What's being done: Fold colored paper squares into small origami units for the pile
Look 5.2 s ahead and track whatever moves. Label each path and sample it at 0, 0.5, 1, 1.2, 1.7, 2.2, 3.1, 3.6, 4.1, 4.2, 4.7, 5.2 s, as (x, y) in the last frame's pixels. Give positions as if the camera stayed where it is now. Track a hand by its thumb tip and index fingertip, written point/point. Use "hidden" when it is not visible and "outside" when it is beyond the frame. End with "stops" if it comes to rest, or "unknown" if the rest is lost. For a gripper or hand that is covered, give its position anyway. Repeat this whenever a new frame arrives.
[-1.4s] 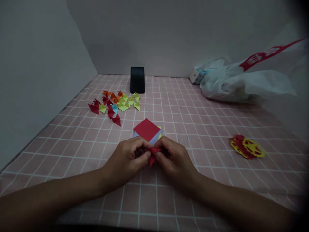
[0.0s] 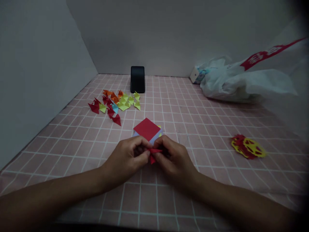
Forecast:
partly folded red origami paper: (153, 154) (153, 154) (152, 154) (153, 154) (152, 155) (151, 153) (151, 150) (153, 152) (152, 147) (152, 147) (150, 149) (150, 153)
left hand: (148, 153)/(153, 152) (150, 151)/(153, 153) (149, 150)/(152, 152) (152, 151)/(154, 152) (148, 153)/(152, 153) (149, 151)/(151, 152) (150, 146)/(149, 150) (152, 148)/(151, 153) (149, 145)/(148, 147) (149, 145)/(148, 147) (150, 145)/(148, 148) (152, 147)/(149, 149)
right hand: (156, 152)/(156, 156) (156, 152)/(156, 156) (156, 153)/(156, 157) (155, 150)/(156, 155) (156, 153)/(155, 156) (155, 152)/(154, 155) (156, 147)/(153, 152) (157, 145)/(156, 152) (157, 140)/(156, 149) (156, 140)/(156, 149) (152, 144)/(154, 149) (152, 145)/(155, 150)

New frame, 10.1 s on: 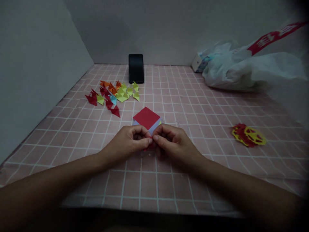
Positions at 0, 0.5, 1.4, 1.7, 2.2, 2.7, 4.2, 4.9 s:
partly folded red origami paper: (150, 142) (149, 141) (148, 138) (148, 139) (149, 141) (150, 140) (152, 134) (152, 135)
left hand: (152, 141)/(151, 143) (151, 133)/(148, 140) (150, 131)/(147, 138) (150, 131)/(146, 139) (151, 131)/(147, 141) (152, 136)/(149, 139) (152, 138)/(150, 137) (150, 141)/(150, 145)

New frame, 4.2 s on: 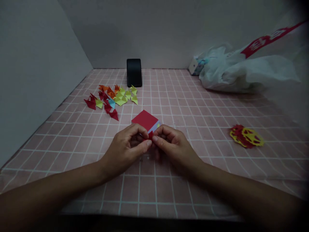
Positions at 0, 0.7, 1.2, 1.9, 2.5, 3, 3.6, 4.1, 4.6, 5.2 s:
partly folded red origami paper: (150, 137) (150, 138) (151, 138) (148, 141) (146, 142) (146, 140) (145, 139) (147, 140) (147, 141) (146, 142)
left hand: (150, 141)/(148, 140) (148, 144)/(148, 148) (148, 138)/(150, 141) (147, 139)/(147, 139) (147, 138)/(146, 137) (146, 137)/(148, 137) (144, 133)/(147, 130) (145, 135)/(146, 134) (147, 135)/(148, 133) (145, 134)/(148, 136)
right hand: (150, 137)/(154, 140) (152, 139)/(156, 144) (153, 135)/(157, 140) (149, 138)/(152, 141) (147, 139)/(151, 142) (149, 139)/(155, 143) (149, 148)/(149, 154) (150, 144)/(152, 145) (153, 145)/(155, 154) (148, 139)/(152, 140)

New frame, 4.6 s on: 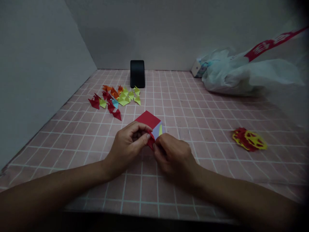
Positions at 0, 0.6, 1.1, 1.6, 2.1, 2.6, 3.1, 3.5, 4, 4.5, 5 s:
left hand: (150, 135)/(152, 133) (149, 134)/(151, 136) (152, 136)/(153, 134) (153, 139)/(153, 134) (155, 145)/(154, 135) (155, 147)/(155, 135) (150, 140)/(151, 140) (153, 136)/(153, 137) (152, 135)/(149, 141) stops
right hand: (156, 145)/(158, 155) (151, 139)/(155, 140) (151, 143)/(155, 141) (150, 145)/(153, 142) (153, 138)/(158, 144) (155, 135)/(158, 142) (157, 133)/(159, 139) (156, 134)/(158, 141) (154, 139)/(155, 141) stops

